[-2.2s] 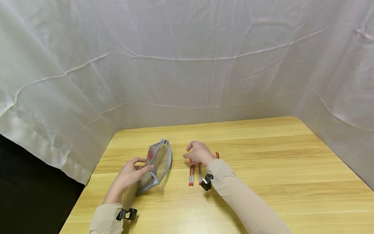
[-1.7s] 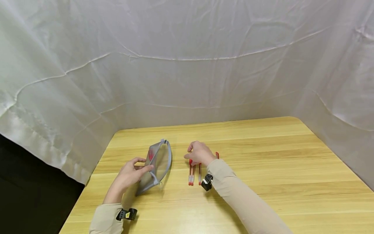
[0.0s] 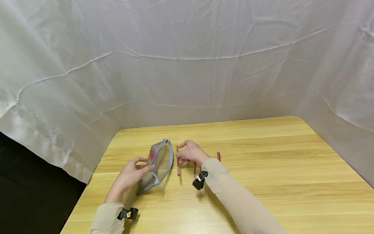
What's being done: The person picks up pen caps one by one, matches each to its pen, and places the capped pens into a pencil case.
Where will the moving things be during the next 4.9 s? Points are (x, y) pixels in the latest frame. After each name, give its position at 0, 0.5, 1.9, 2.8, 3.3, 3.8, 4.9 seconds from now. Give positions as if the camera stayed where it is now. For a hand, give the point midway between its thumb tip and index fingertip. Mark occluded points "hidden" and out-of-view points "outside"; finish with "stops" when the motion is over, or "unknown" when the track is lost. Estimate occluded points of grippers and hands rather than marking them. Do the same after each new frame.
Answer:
red capped pen: (178, 161) (172, 161) (162, 165) hidden hidden hidden hidden
right hand: (179, 153) (173, 152) (167, 152) (168, 153) (174, 152) (179, 153) (191, 154)

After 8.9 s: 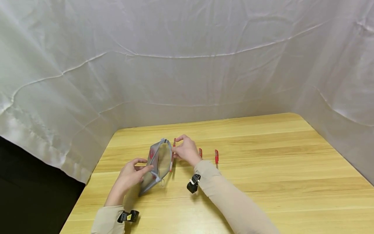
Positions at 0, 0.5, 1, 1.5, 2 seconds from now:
red capped pen: (173, 155) (167, 157) (164, 162) (159, 164) (159, 164)
right hand: (175, 146) (170, 148) (166, 152) stops

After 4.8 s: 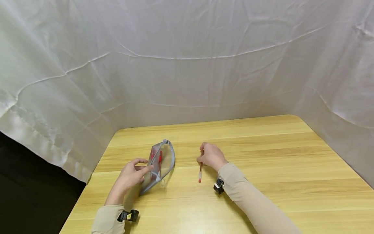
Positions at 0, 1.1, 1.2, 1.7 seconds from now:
red capped pen: (201, 166) (202, 165) (201, 164) (194, 162)
right hand: (200, 157) (198, 154) (197, 154) (192, 151)

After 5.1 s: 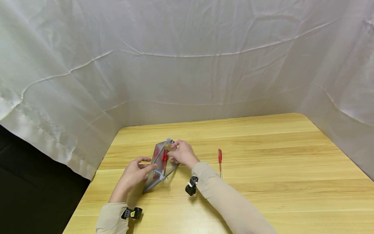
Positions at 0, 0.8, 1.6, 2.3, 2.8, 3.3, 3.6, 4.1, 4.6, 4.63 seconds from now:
right hand: (170, 152) (175, 150) (183, 148) (193, 148) (203, 150) (210, 152) (215, 154) (218, 157) stops

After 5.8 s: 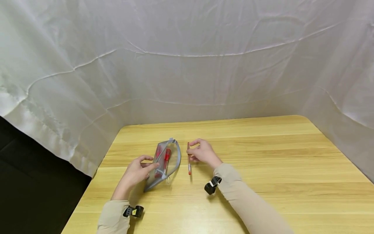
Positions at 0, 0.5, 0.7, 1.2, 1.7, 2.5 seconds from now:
red capped pen: (189, 159) (179, 161) (177, 161) (175, 160) (171, 161) (169, 161)
right hand: (189, 149) (179, 151) (177, 152) (175, 151) (173, 149) (175, 152)

